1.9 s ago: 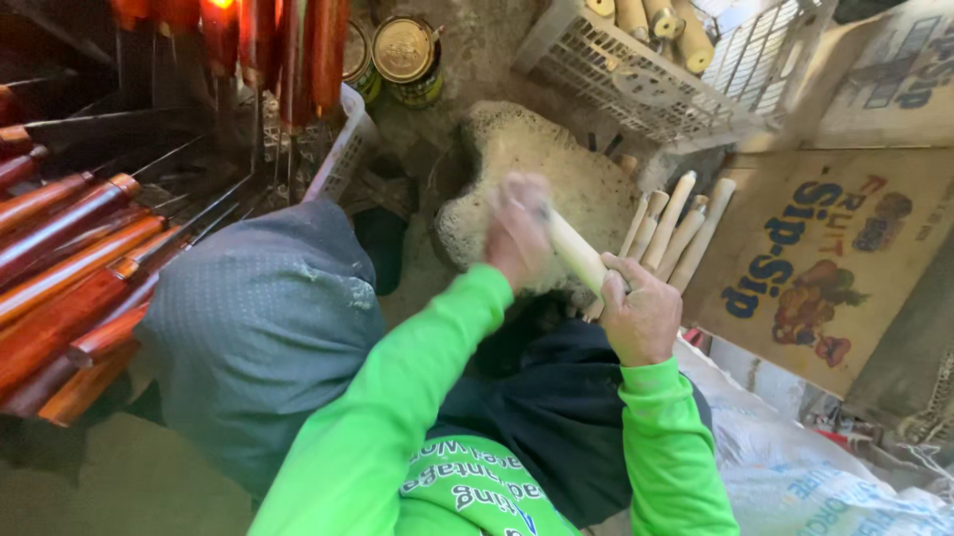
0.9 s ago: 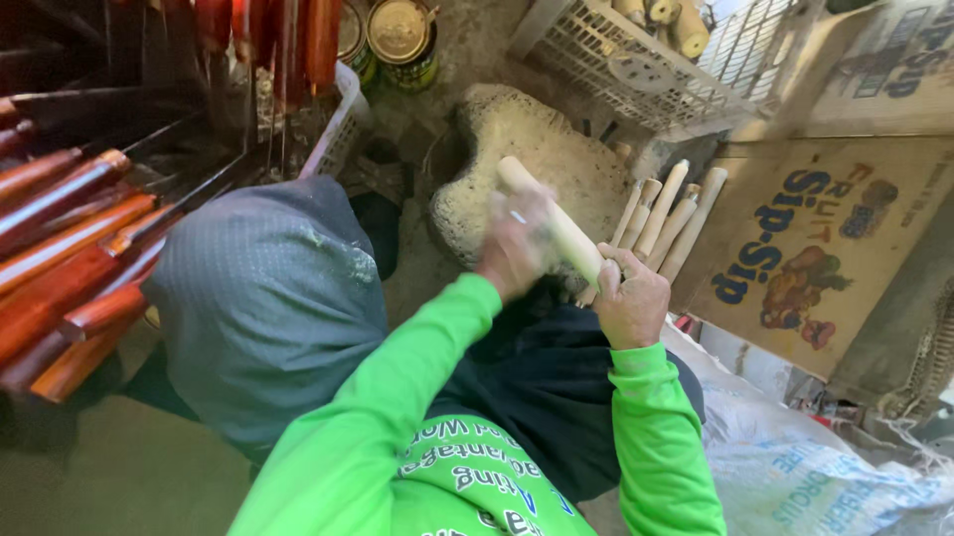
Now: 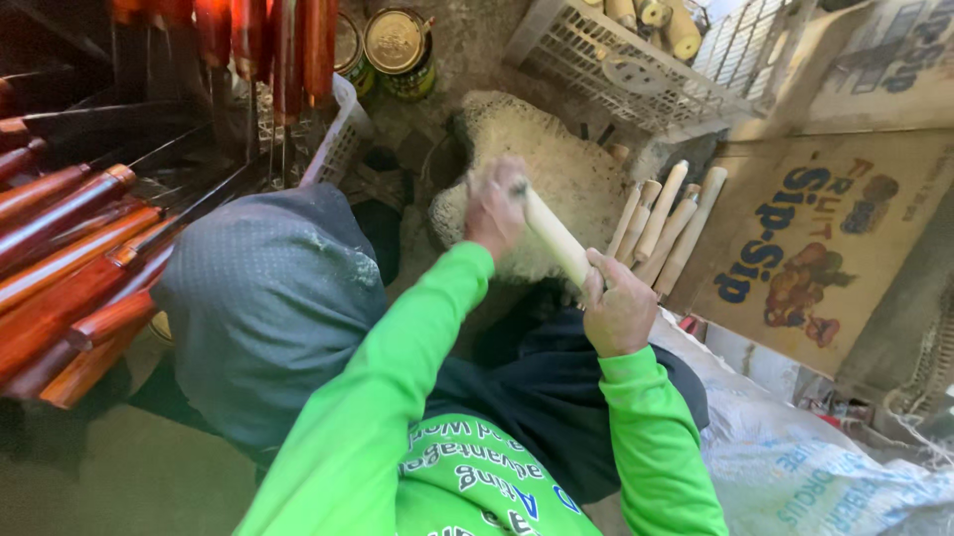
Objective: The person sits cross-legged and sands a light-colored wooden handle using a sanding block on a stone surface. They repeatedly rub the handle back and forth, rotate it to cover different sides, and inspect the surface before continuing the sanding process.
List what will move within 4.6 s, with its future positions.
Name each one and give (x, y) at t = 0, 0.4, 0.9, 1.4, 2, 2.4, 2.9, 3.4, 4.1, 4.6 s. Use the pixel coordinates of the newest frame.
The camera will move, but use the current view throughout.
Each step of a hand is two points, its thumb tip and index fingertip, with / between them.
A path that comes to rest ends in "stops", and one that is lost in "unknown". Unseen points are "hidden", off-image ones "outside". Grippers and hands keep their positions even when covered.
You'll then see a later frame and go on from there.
light wooden handle: (552, 232) (551, 236) (545, 228) (546, 227) (557, 230) (562, 231) (551, 261) stops
reddish sandpaper piece: (508, 180) (516, 191) (502, 168) (508, 172) (546, 223) (525, 173) (535, 229) (531, 194) (550, 260) (547, 246)
left hand: (527, 201)/(529, 172) (530, 212)/(531, 175) (523, 193)/(517, 163) (524, 200)/(519, 178) (550, 234)/(554, 189) (537, 156)/(531, 124) (544, 240)/(548, 205) (538, 219)/(544, 184) (547, 261)/(554, 221) (549, 250)/(555, 215)
right hand: (591, 268)/(592, 249) (587, 276)/(587, 254) (582, 275)/(584, 254) (584, 277)/(587, 255) (588, 273)/(593, 254) (583, 281)/(595, 239) (566, 316)/(578, 276) stops

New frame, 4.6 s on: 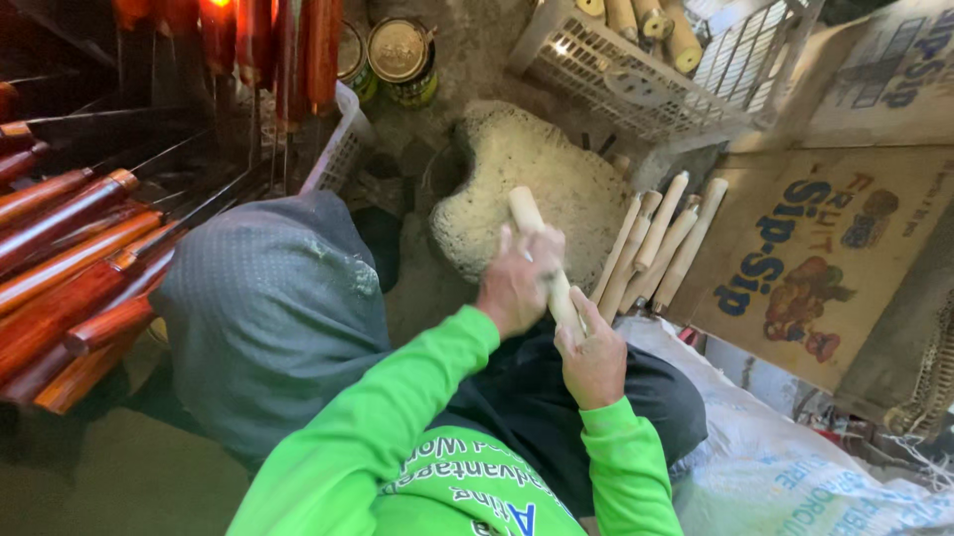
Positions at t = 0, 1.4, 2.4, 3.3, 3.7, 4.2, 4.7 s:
reddish sandpaper piece: (547, 256) (528, 209) (556, 267) (552, 256) (555, 260) (550, 194) (551, 201)
left hand: (549, 260)/(555, 225) (542, 230)/(545, 198) (550, 270)/(566, 244) (552, 252)/(563, 212) (557, 254)/(566, 217) (558, 199)/(561, 159) (553, 226)/(568, 187)
right hand: (562, 325)/(576, 289) (567, 322)/(579, 288) (565, 329)/(584, 291) (569, 328)/(584, 292) (569, 330)/(584, 295) (575, 334)/(596, 288) (577, 334)/(594, 292)

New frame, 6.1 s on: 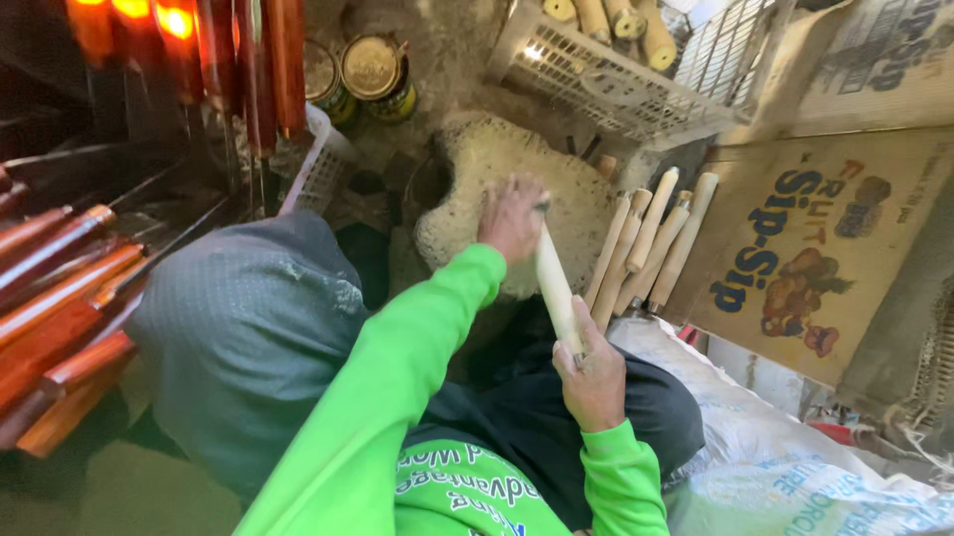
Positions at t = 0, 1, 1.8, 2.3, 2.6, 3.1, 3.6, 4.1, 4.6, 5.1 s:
reddish sandpaper piece: (535, 199) (559, 271) (558, 256) (560, 282) (547, 192) (539, 277) (532, 251) (524, 221) (527, 216) (534, 223)
left hand: (542, 219)/(547, 190) (558, 284)/(576, 258) (556, 274)/(570, 242) (554, 287)/(570, 251) (546, 206)/(555, 176) (537, 288)/(552, 262) (534, 270)/(548, 238) (528, 244)/(532, 211) (529, 242)/(533, 207) (538, 229)/(542, 193)
right hand: (561, 344)/(580, 296) (561, 339)/(583, 294) (564, 337)/(585, 298) (564, 340)/(584, 300) (574, 332)/(589, 297) (561, 347)/(566, 312) stops

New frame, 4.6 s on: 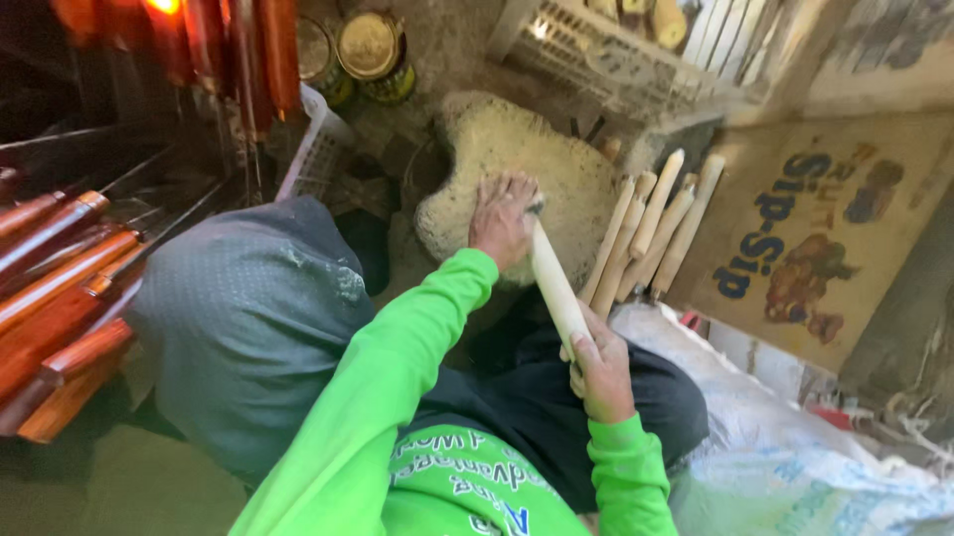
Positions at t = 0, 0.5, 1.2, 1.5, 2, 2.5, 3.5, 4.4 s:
reddish sandpaper piece: (529, 199) (536, 207) (536, 204) (553, 263) (542, 236) (540, 220) (532, 203) (554, 255)
left hand: (531, 226)/(536, 190) (540, 214)/(544, 176) (542, 223)/(554, 191) (549, 277)/(563, 243) (542, 259)/(556, 228) (548, 246)/(558, 217) (535, 222)/(541, 182) (557, 274)/(572, 241)

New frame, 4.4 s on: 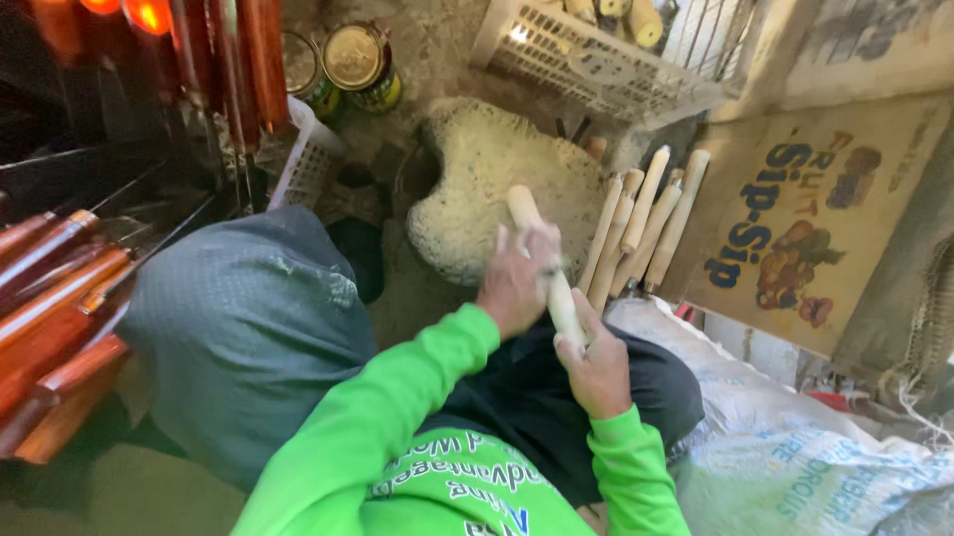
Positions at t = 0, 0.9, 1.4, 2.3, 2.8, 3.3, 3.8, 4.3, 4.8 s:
reddish sandpaper piece: (544, 256) (535, 205) (537, 225) (533, 200) (531, 209) (539, 225) (546, 255) (560, 302) (533, 285)
left hand: (548, 274)/(561, 241) (543, 226)/(548, 188) (544, 247)/(548, 204) (540, 219)/(542, 183) (538, 232)/(536, 190) (541, 246)/(545, 207) (542, 269)/(551, 225) (550, 304)/(564, 264) (527, 290)/(554, 261)
right hand: (559, 338)/(577, 294) (574, 335)/(576, 293) (572, 333)/(575, 291) (575, 332)/(576, 293) (572, 331)/(575, 292) (572, 332)/(573, 291) (571, 334)/(573, 294) (571, 331)/(566, 291) (563, 326)/(547, 293)

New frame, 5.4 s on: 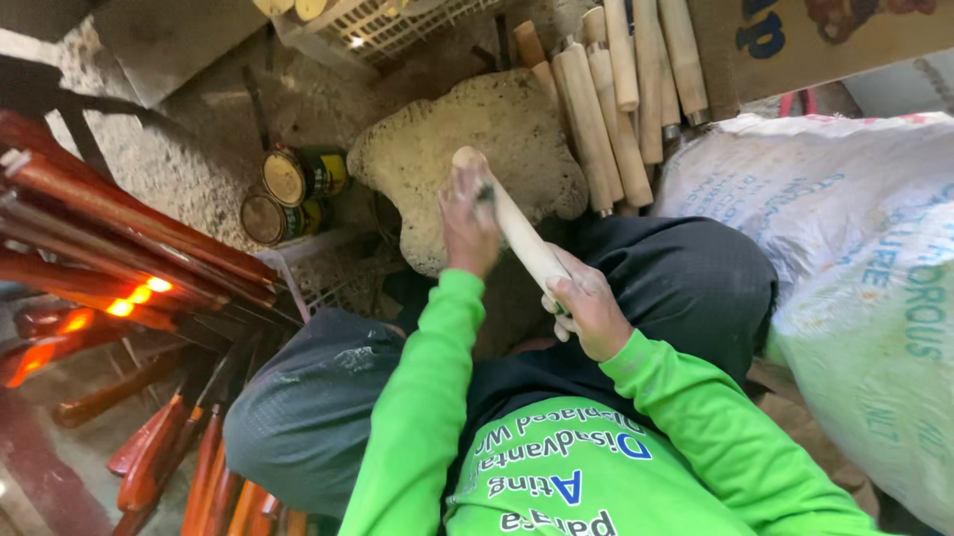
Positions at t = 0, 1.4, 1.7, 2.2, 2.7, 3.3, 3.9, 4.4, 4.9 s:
light wooden handle: (516, 228) (501, 230) (505, 229) (510, 229) (514, 212) (496, 236) (478, 282) (472, 299) (470, 304)
reddish sandpaper piece: (477, 186) (477, 222) (483, 218) (416, 140) (415, 240) (496, 255) (474, 296) (464, 316) (466, 284)
left hand: (488, 194)/(481, 157) (484, 237)/(479, 199) (490, 231)/(484, 193) (421, 135)/(412, 118) (395, 247)/(419, 227) (472, 265)/(502, 243) (451, 304)/(475, 283) (448, 325)/(477, 315) (484, 340)/(487, 314)
right hand: (552, 276)/(528, 249) (530, 299)/(536, 250) (527, 299)/(536, 244) (548, 285)/(529, 254) (569, 282)/(554, 252) (539, 311)/(529, 317) (483, 290)/(487, 272) (467, 302)/(457, 310) (471, 298)/(446, 268)

